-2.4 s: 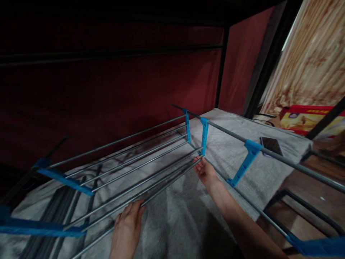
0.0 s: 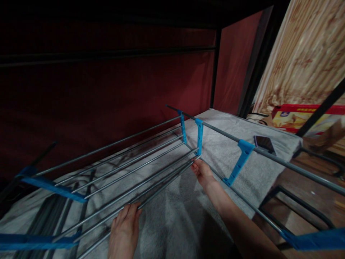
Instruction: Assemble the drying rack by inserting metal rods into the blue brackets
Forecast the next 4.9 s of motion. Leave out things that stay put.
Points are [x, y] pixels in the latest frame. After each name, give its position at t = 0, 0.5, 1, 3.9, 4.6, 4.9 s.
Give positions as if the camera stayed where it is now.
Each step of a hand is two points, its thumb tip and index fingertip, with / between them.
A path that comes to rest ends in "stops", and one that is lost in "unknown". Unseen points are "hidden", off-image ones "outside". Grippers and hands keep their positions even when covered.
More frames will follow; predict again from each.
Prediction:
grey metal rod: [158, 192] [161, 191] [160, 192] [160, 191] [145, 197] [143, 197]
left hand: [138, 211]/[140, 206] [141, 210]/[144, 204] [140, 211]/[144, 203] [80, 244]/[75, 247] [100, 230]/[97, 228] [104, 228]/[101, 225]
right hand: [194, 160]/[196, 160] [192, 160]/[196, 161] [200, 157]/[200, 159] [203, 166]/[203, 159] [188, 162]/[192, 163] [187, 162]/[190, 163]

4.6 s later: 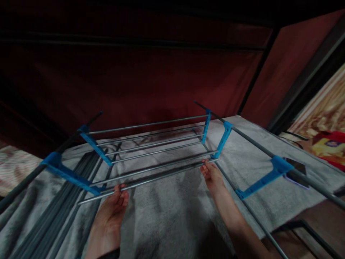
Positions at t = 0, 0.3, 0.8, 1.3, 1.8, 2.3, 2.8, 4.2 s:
grey metal rod: [159, 178] [158, 177] [158, 177] [160, 180] [161, 181] [155, 180] [164, 180] [173, 178]
left hand: [120, 190]/[119, 187] [123, 190]/[122, 186] [129, 188]/[130, 184] [140, 187]/[141, 184] [140, 187]/[141, 184] [134, 187]/[135, 185] [102, 197]/[103, 192] [121, 186]/[116, 187]
right hand: [204, 160]/[208, 163] [204, 159]/[207, 162] [202, 161]/[206, 163] [209, 161]/[210, 161] [215, 158]/[217, 161] [202, 163]/[205, 165] [209, 164]/[211, 164] [217, 166]/[217, 161]

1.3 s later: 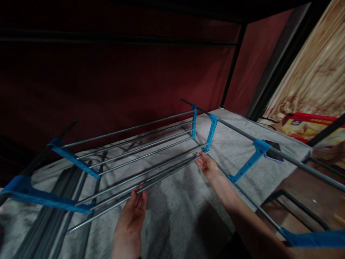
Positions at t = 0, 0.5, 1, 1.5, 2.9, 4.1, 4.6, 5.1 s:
grey metal rod: [155, 182] [156, 183] [151, 184] [159, 181] [169, 178] [154, 181] [155, 181] [159, 179]
left hand: [136, 194]/[136, 190] [135, 193]/[136, 190] [129, 195]/[130, 192] [93, 214]/[94, 209] [113, 197]/[107, 200] [118, 200]/[116, 198] [128, 196]/[127, 193] [131, 193]/[128, 191]
right hand: [201, 154]/[202, 154] [206, 151]/[209, 153] [195, 158]/[198, 159] [202, 157]/[203, 157] [209, 158]/[208, 153] [209, 155]/[208, 152] [203, 155]/[205, 153] [199, 155]/[204, 155]

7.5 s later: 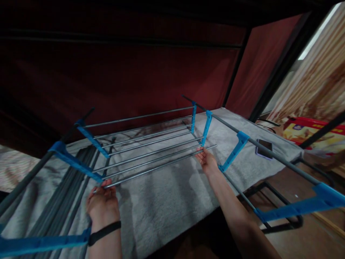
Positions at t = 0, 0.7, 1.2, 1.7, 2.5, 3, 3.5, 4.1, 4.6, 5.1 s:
grey metal rod: [161, 167] [169, 164] [164, 163] [161, 165] [159, 163] [160, 163] [160, 164] [159, 164] [159, 164] [164, 163]
left hand: [105, 190]/[97, 188] [110, 187]/[107, 182] [126, 179]/[123, 175] [125, 177]/[126, 175] [113, 180]/[114, 176] [119, 178]/[119, 175] [128, 176]/[128, 173] [131, 175]/[131, 173] [131, 175]/[131, 173] [118, 179]/[117, 178]
right hand: [203, 150]/[202, 149] [212, 148]/[210, 146] [206, 148]/[206, 146] stops

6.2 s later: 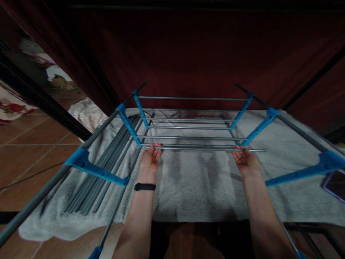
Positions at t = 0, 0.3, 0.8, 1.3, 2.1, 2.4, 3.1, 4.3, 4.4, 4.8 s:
grey metal rod: [204, 149] [201, 147] [196, 148] [196, 148] [197, 149] [195, 150] [202, 153] [207, 149] stops
left hand: [154, 147]/[153, 145] [161, 147]/[160, 145] [166, 147]/[164, 148] [169, 147]/[166, 148] [184, 153]/[187, 151] [182, 156]/[187, 149] [184, 159]/[190, 153] [178, 156]/[183, 152] [178, 155]/[183, 152] [175, 154]/[179, 150]
right hand: [243, 150]/[242, 148] [240, 148]/[239, 147] [232, 149]/[233, 146] [235, 148]/[235, 147] [227, 149]/[228, 147] [227, 149]/[227, 147] [237, 150]/[238, 147] [243, 143]/[243, 143] stops

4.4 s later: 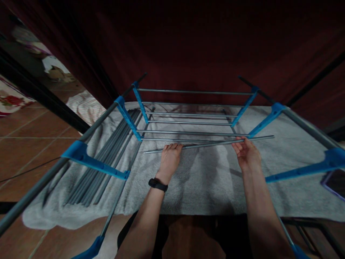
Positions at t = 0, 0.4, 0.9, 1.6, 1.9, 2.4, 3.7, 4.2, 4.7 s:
grey metal rod: [208, 145] [206, 144] [210, 145] [207, 144] [204, 143] [209, 139] [250, 131] [255, 125] [256, 128]
left hand: [178, 150]/[183, 147] [176, 149]/[179, 145] [179, 151]/[182, 148] [179, 150]/[182, 147] [174, 149]/[177, 146] [173, 149]/[175, 147] [183, 154]/[183, 154] [188, 155]/[187, 154] [185, 156]/[185, 156]
right hand: [245, 140]/[245, 140] [244, 140]/[243, 140] [245, 138]/[245, 138] [231, 138]/[232, 138] [227, 137]/[228, 136] [226, 133]/[226, 132] [236, 130]/[238, 129] [219, 135]/[222, 133] [228, 133]/[231, 131]

